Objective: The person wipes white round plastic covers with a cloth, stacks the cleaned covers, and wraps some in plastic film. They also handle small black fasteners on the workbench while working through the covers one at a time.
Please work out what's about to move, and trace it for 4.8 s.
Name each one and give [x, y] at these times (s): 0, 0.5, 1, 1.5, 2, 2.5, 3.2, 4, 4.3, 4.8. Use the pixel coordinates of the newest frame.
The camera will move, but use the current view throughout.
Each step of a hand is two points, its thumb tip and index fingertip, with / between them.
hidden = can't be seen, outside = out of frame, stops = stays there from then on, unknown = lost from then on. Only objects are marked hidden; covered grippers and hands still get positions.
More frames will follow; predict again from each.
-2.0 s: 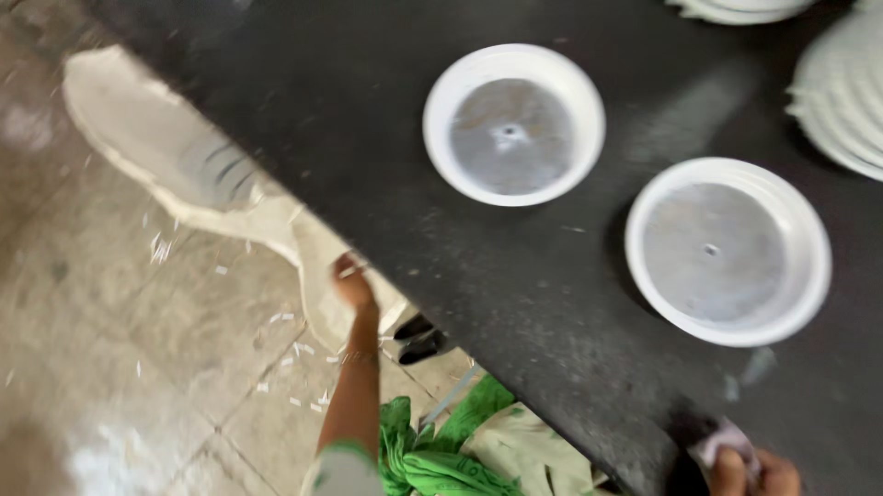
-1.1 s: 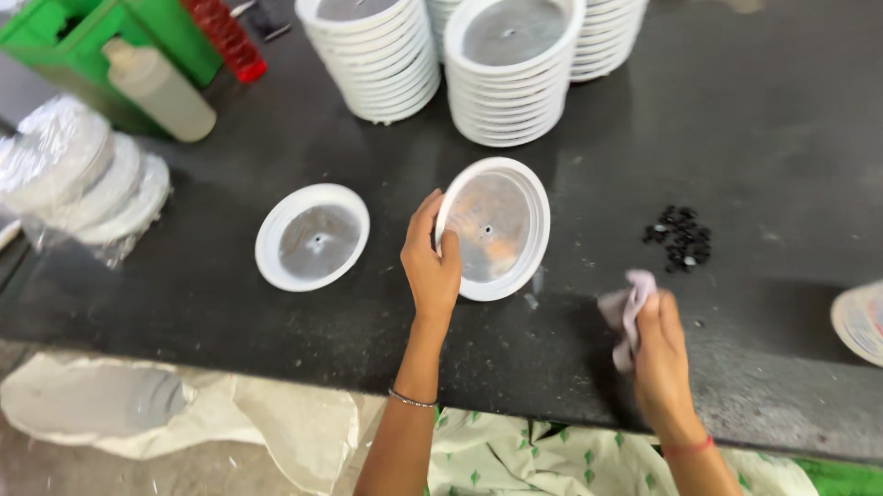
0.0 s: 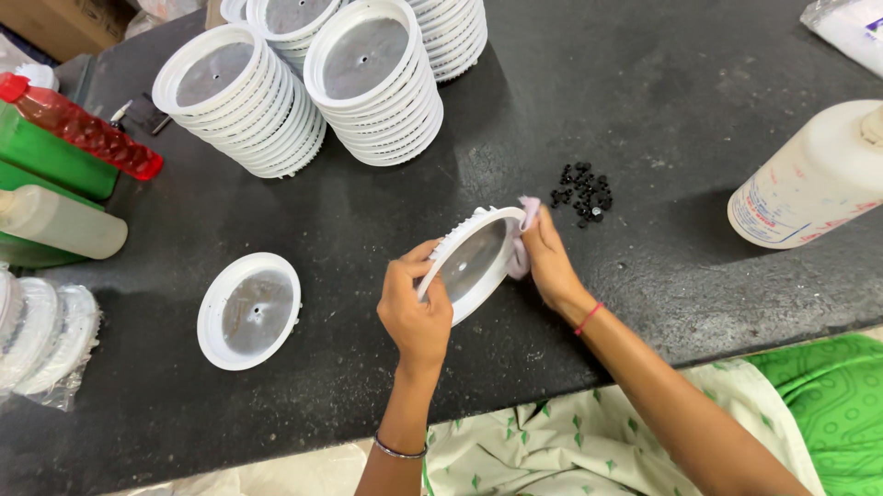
white round cover with grey inner plate: [470, 265] [462, 289] [465, 287] [475, 282] [462, 286] [463, 292] [423, 266] [447, 260] [482, 285] [507, 298]
pale lilac cloth: [524, 234] [495, 241] [492, 241] [439, 287] [508, 239] [482, 242] [493, 313] [656, 290] [609, 266] [566, 249]
left hand: [438, 259]/[430, 264] [441, 282]/[435, 266] [441, 282]/[437, 267] [439, 288]/[435, 265] [437, 291]/[432, 274] [436, 296]/[431, 277] [399, 291]/[383, 280] [421, 276]/[406, 265] [449, 285]/[434, 273] [481, 293]/[465, 274]
right hand: [522, 210]/[510, 199] [496, 237]/[487, 230] [492, 242]/[488, 230] [446, 296]/[437, 277] [493, 231]/[504, 202] [476, 247]/[491, 217] [496, 288]/[501, 288] [670, 263]/[660, 261] [616, 247]/[613, 239] [548, 244]/[566, 219]

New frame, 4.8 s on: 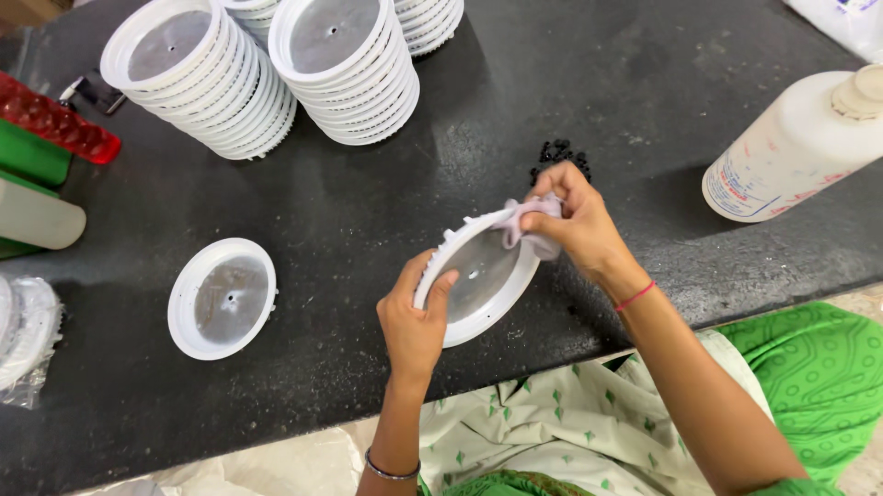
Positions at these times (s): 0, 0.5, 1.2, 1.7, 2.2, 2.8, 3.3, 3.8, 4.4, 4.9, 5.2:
white round cover with grey inner plate: [477, 274] [475, 266] [458, 257] [457, 246] [471, 254] [477, 252] [481, 252] [478, 253] [474, 235] [469, 250] [469, 251]
pale lilac cloth: [534, 225] [536, 221] [541, 231] [636, 179] [659, 189] stops
large white plastic bottle with printed label: [793, 143] [793, 143] [793, 143] [793, 143] [793, 143] [797, 110] [739, 146] stops
left hand: [453, 270]/[437, 253] [448, 266]/[433, 251] [430, 252]/[414, 241] [412, 237]/[407, 235] [421, 251]/[413, 244] [423, 249]/[418, 245] [434, 252]/[424, 245] [449, 269]/[426, 246] [440, 260]/[437, 246] [419, 248]/[421, 244] [423, 249]/[423, 243]
right hand: [519, 220]/[536, 196] [520, 207]/[540, 189] [533, 214]/[546, 208] [627, 194]/[656, 164] [756, 163]/outside [769, 136]/outside [662, 161]/[690, 144] [590, 194]/[601, 187] [593, 188]/[602, 181] [481, 242]/[474, 232] [484, 244]/[474, 235]

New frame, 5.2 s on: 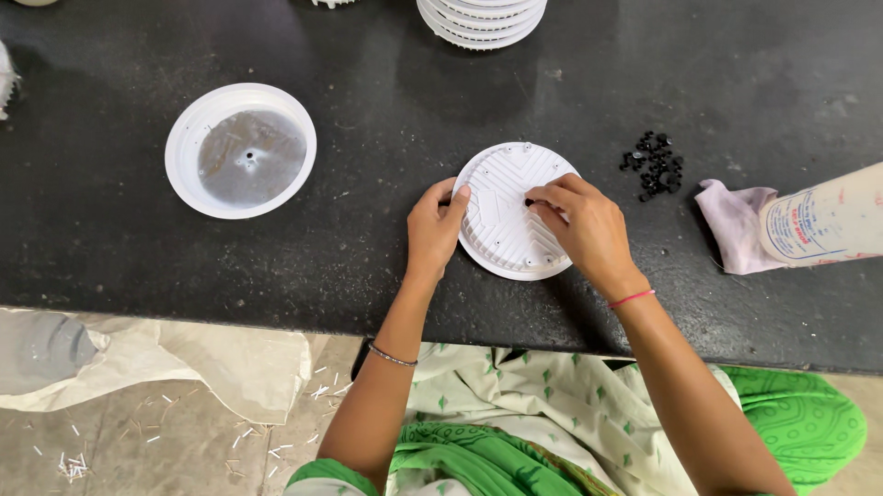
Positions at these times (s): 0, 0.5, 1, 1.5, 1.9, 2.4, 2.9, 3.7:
white round cover with grey inner plate: [520, 211] [523, 211] [522, 214] [519, 213] [518, 8] outside outside outside
white round cover with stained grey plate: [240, 150] [240, 150] [240, 150] [240, 150] [240, 150] [240, 150] [240, 150] [333, 124]
left hand: [466, 189]/[463, 182] [467, 190]/[464, 183] [466, 195]/[461, 186] [457, 194]/[464, 188] [473, 86]/[469, 62] outside [460, 10]/outside [358, 174]/[351, 142]
right hand: [538, 210]/[532, 197] [544, 194]/[542, 160] [536, 214]/[512, 144] [527, 205]/[518, 133] [580, 196]/[589, 179] [571, 204]/[572, 192] [573, 204]/[574, 194] [577, 206]/[579, 198]

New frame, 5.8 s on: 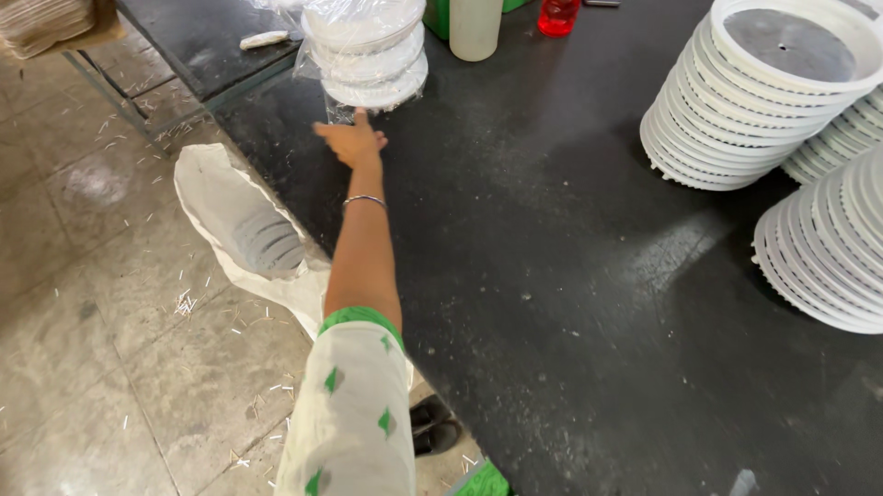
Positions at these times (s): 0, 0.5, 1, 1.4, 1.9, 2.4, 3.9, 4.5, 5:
stack of plastic-wrapped white covers: [368, 62] [378, 64] [436, 128] [538, 240] [553, 305] [589, 335] stops
white round cover with ribbed back: [362, 11] [372, 11] [439, 73] [562, 193] [587, 272] [648, 328] outside outside outside
clear plastic bag: [362, 14] [372, 14] [441, 77] [566, 197] [594, 282] [654, 346] outside outside outside
left hand: [362, 98]/[314, 112] [379, 118]/[375, 120] [490, 189]/[483, 195] [603, 326]/[590, 326] [533, 386]/[525, 384] [612, 340]/[576, 269] outside outside outside

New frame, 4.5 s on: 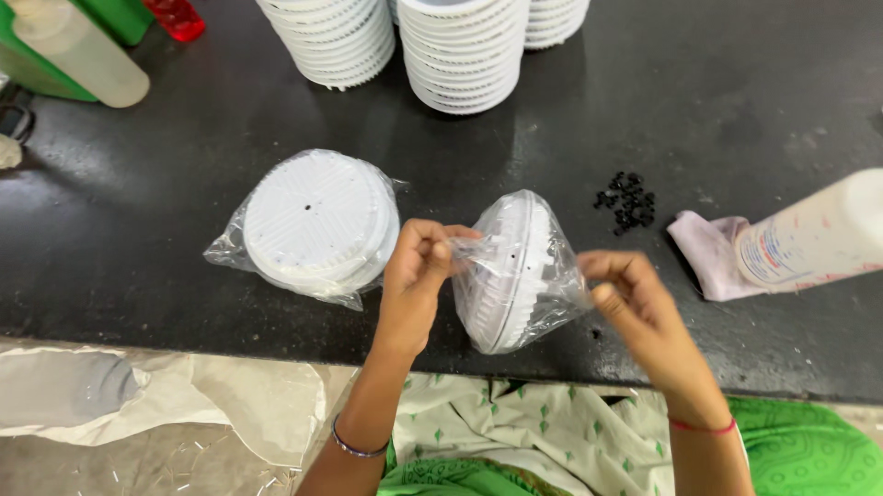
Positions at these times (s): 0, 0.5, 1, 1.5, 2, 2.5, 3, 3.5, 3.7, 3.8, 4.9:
stack of plastic-wrapped white covers: [319, 225] [319, 225] [319, 225] [321, 222] [219, 188] [206, 188] stops
white round cover with ribbed back: [497, 270] [508, 278] [571, 301] [569, 306] [529, 302] [488, 280] [544, 235] [510, 240] stops
clear plastic bag: [521, 273] [553, 281] [594, 302] [604, 304] [563, 303] [514, 283] [385, 256] [410, 256] [419, 215] [420, 212] [418, 228]
left hand: [446, 239]/[449, 243] [501, 242]/[493, 240] [623, 267]/[619, 262] [444, 250]/[426, 223] [341, 213]/[323, 201] [436, 219]/[447, 227] [298, 218]/[295, 213] [423, 247]/[409, 232] [422, 200]/[418, 176] [424, 195]/[426, 170] [451, 174]/[436, 158]
right hand: [587, 293]/[585, 274] [629, 260]/[637, 260] [598, 305]/[630, 271] [614, 322]/[636, 279] [568, 320]/[594, 278] [518, 300]/[544, 245] [574, 256]/[610, 236] [592, 260]/[601, 244] [614, 212]/[612, 201] [611, 211]/[605, 198] [613, 223]/[617, 213]

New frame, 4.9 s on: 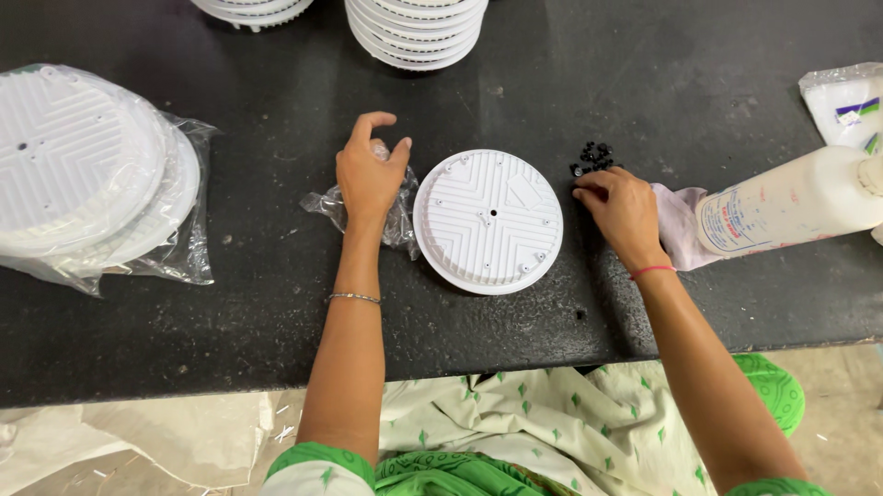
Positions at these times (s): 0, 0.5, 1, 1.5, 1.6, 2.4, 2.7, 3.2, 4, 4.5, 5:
white round cover with ribbed back: [488, 219] [488, 219] [488, 219] [488, 219] [488, 219] [488, 219] [488, 219] [488, 219] [544, 269] [600, 236] [545, 248]
clear plastic bag: [373, 207] [373, 210] [374, 212] [373, 210] [374, 209] [376, 213] [363, 233] [358, 237] [401, 323] [431, 356] [434, 359]
small black fastener: hidden hidden hidden hidden [553, 168] [494, 211] [494, 212] hidden hidden hidden hidden
left hand: [407, 142]/[389, 123] [411, 144]/[391, 122] [412, 145]/[394, 125] [413, 147]/[396, 125] [413, 148]/[397, 126] [412, 148]/[395, 130] [409, 179]/[389, 142] [411, 184]/[394, 146] [445, 256]/[452, 221] [451, 240]/[507, 262] [471, 254]/[467, 216]
right hand: [579, 192]/[581, 182] [576, 191]/[581, 178] [576, 190]/[578, 175] [569, 180]/[571, 167] [556, 177]/[557, 163] [502, 216]/[494, 200] [497, 210]/[483, 145] [501, 221]/[473, 146] [626, 245]/[587, 242] [693, 250]/[684, 236] [633, 266]/[621, 216]

